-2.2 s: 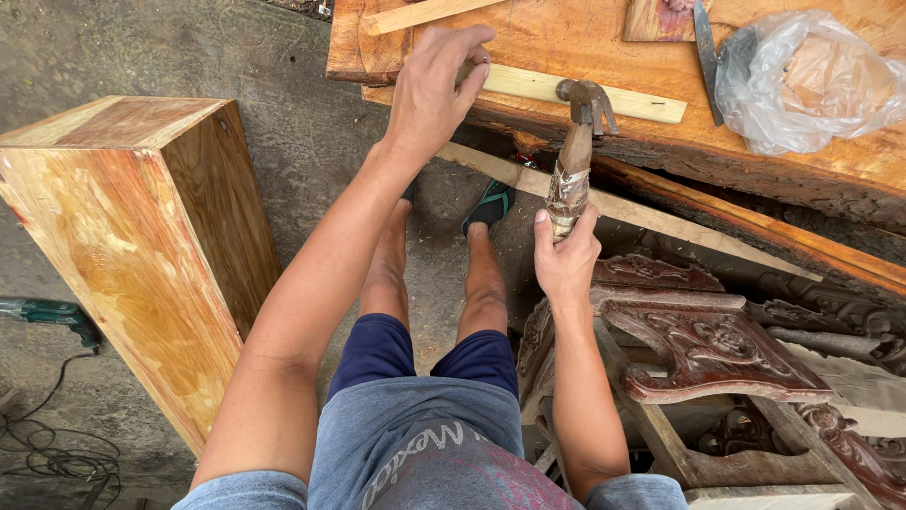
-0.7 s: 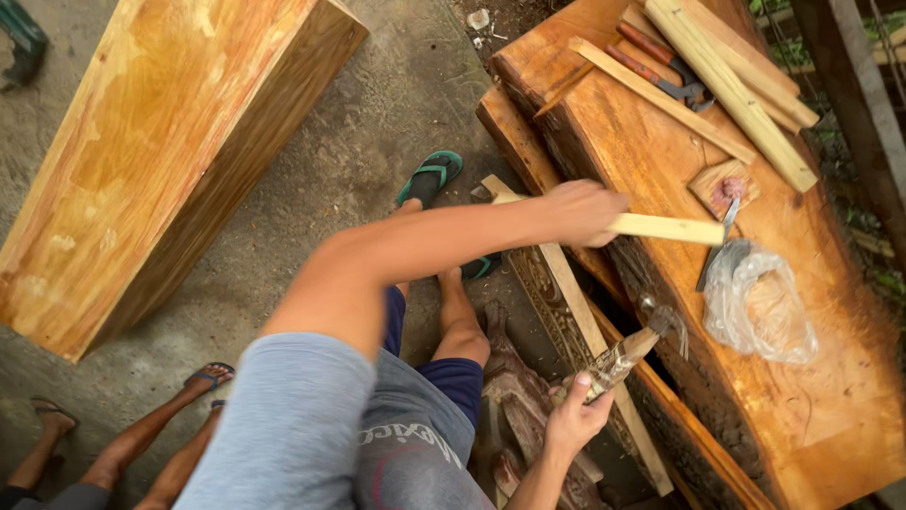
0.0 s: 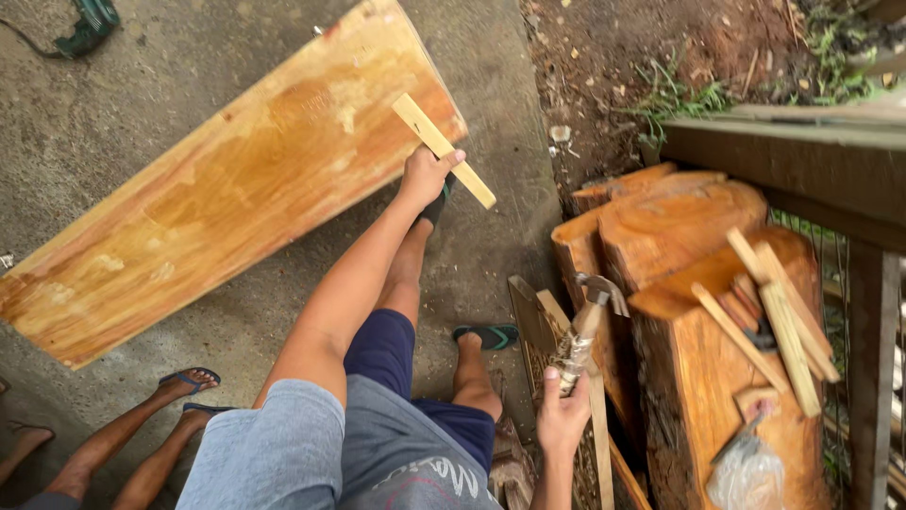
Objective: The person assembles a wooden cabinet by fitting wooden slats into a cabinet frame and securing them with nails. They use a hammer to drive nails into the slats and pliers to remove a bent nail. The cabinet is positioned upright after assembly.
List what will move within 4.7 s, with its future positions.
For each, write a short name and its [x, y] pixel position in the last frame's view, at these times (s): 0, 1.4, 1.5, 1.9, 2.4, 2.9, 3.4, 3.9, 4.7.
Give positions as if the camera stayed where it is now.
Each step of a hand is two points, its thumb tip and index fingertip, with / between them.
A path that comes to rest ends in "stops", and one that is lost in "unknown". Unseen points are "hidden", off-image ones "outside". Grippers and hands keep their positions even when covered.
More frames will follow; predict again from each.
claw hammer with taped handle: [582, 337] [511, 223] [514, 225] [513, 227] [521, 244] [595, 450] outside [623, 509] [647, 480]
short pale yellow slat with nails: [444, 150] [416, 64] [415, 63] [413, 63] [427, 68] [674, 367] [692, 388] [699, 397] [699, 397]
left hand: [459, 154]/[447, 155] [424, 54]/[401, 70] [423, 54]/[399, 71] [421, 53]/[398, 70] [439, 61]/[416, 74] [670, 364]/[671, 351] [689, 403]/[694, 399] [699, 381]/[703, 379] [706, 362]/[730, 360]
right hand: [552, 370]/[562, 368] [486, 247]/[501, 255] [488, 248]/[503, 257] [489, 250]/[505, 258] [499, 267]/[514, 273] [575, 458]/[573, 453] outside outside [627, 494]/[618, 485]

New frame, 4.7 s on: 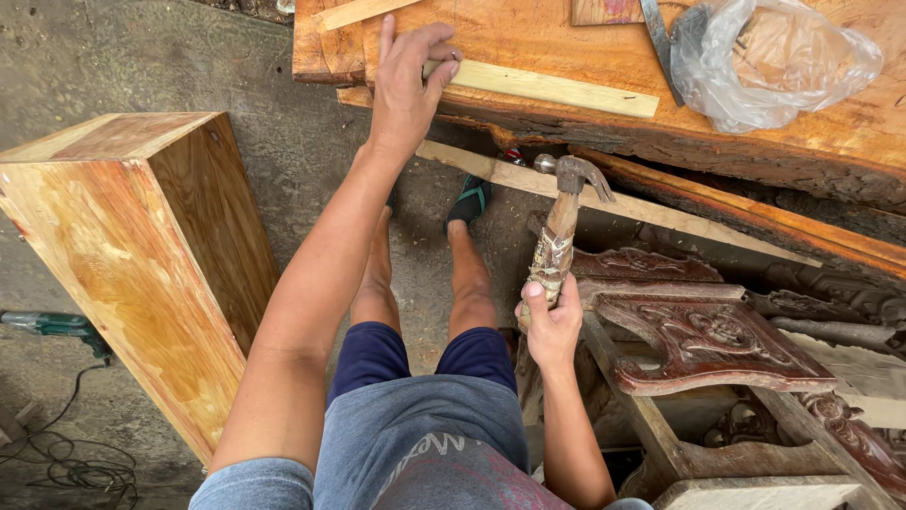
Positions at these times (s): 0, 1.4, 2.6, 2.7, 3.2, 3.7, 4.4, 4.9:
claw hammer with taped handle: [556, 238] [498, 140] [495, 147] [509, 144] [616, 165] [847, 119] [833, 126] [833, 126]
orange-handled pincer pliers: outside outside outside outside outside outside outside [484, 50]
left hand: [452, 63]/[448, 32] [455, 67]/[458, 39] [441, 89]/[445, 53] [441, 91]/[445, 56] [446, 89]/[449, 50] [539, 5]/outside outside [302, 43]/outside
right hand: [532, 281]/[538, 273] [488, 205]/[520, 175] [486, 203]/[515, 172] [485, 204]/[518, 172] [582, 218]/[621, 197] [800, 164]/[846, 162] [581, 158]/[642, 117] [545, 57]/[521, 89]

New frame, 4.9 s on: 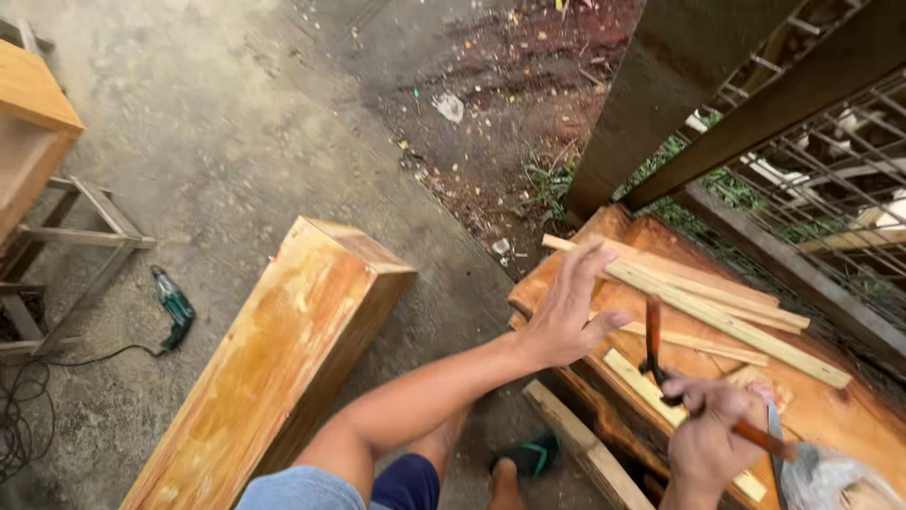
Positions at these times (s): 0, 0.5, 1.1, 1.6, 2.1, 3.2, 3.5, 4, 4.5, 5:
short pale yellow slat with nails: [679, 421] [679, 421] [679, 421] [679, 421] [679, 421] [679, 421] [679, 421] [679, 421] [627, 376] [618, 371]
orange-handled pincer pliers: [687, 380] [704, 401] [688, 388] [679, 385] [675, 383] [653, 380] [654, 375] outside outside [747, 458]
left hand: [637, 338]/[640, 285] [675, 389]/[678, 376] [659, 377]/[682, 359] [618, 376]/[644, 351] [619, 366]/[642, 354] [665, 448]/[710, 423] [707, 447]/[709, 419] [689, 441]/[709, 417] [633, 404]/[662, 396] [673, 438]/[693, 411]
right hand: [730, 408]/[700, 412] [744, 425]/[700, 402] [712, 394]/[683, 390] [714, 393]/[691, 391] [711, 391]/[688, 388] [657, 449]/[637, 424] [616, 413]/[613, 399] outside outside [811, 509]/[755, 468]

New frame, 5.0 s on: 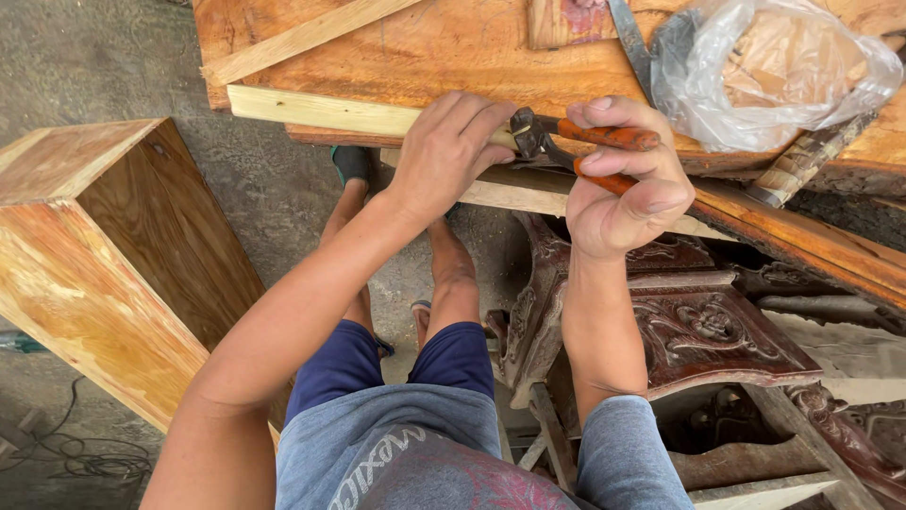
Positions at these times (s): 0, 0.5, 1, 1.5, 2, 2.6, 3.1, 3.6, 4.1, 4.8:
orange-handled pincer pliers: [583, 149] [558, 135] [554, 130] [550, 127] [549, 129] [548, 132] [545, 130] [575, 115] [545, 139] [544, 132]
right hand: [669, 205]/[595, 162] [673, 198]/[596, 174] [684, 197]/[602, 179] [685, 201]/[597, 178] [683, 218]/[588, 180] [687, 213]/[596, 178] [685, 227]/[579, 156] [662, 179]/[650, 144] [715, 187]/[645, 180] [725, 194]/[647, 175]

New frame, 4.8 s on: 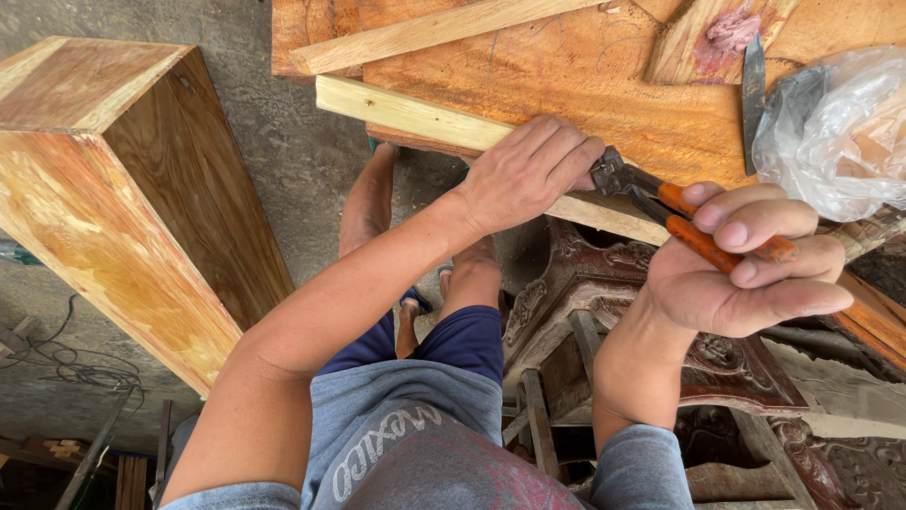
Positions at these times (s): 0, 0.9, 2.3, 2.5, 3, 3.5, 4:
short pale yellow slat with nails: [467, 132] [539, 211] [196, 323] [185, 359] [236, 492] outside outside
orange-handled pincer pliers: [677, 213] [622, 228] [558, 95] [547, 102] [536, 94] stops
left hand: [589, 182]/[598, 139] [631, 301]/[690, 298] [219, 320]/[177, 296] [211, 357]/[168, 339] [230, 484]/[201, 476] outside outside
right hand: [843, 307]/[757, 260] [604, 298]/[580, 266] [648, 114]/[650, 96] [571, 151]/[612, 127] [512, 359]/[527, 318] [373, 424]/[372, 382] outside

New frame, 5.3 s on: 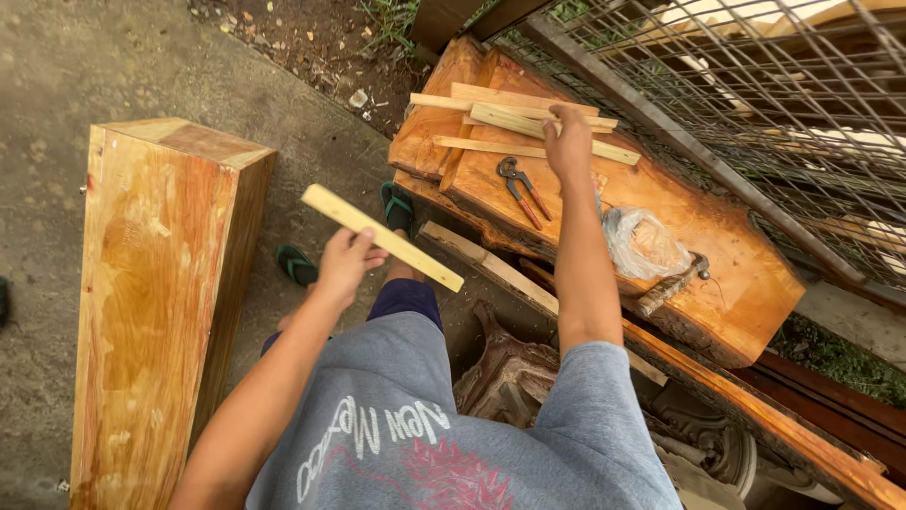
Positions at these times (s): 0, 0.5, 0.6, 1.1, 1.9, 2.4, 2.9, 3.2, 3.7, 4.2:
short pale yellow slat with nails: [382, 238] [450, 195] [448, 192] [460, 185] [477, 183] stops
wide peach-coloured wooden slat: [521, 102] [521, 102] [521, 102] [523, 103] [494, 131] [354, 181] [209, 213] [169, 176] [165, 157] [168, 159]
long greenish-yellow wooden slat: [552, 133] [554, 145] [551, 145] [550, 152] stops
long narrow tan wooden slat: [510, 112] [507, 114] [502, 118] [500, 132] stops
left hand: [368, 230]/[375, 231] [438, 185]/[442, 191] [436, 182]/[441, 187] [448, 177]/[452, 183] [386, 160]/[380, 145] [356, 197]/[354, 193] [146, 202]/[130, 195] [117, 166]/[102, 159] [100, 150]/[81, 134] [96, 143]/[85, 134]
right hand: [545, 125]/[552, 111] [533, 141]/[536, 132] [531, 144]/[536, 137] [560, 121]/[565, 108] [529, 124]/[532, 127] [377, 175]/[376, 148] [241, 233]/[232, 209] [204, 192]/[196, 174] [213, 180]/[215, 161] [219, 185]/[218, 166]

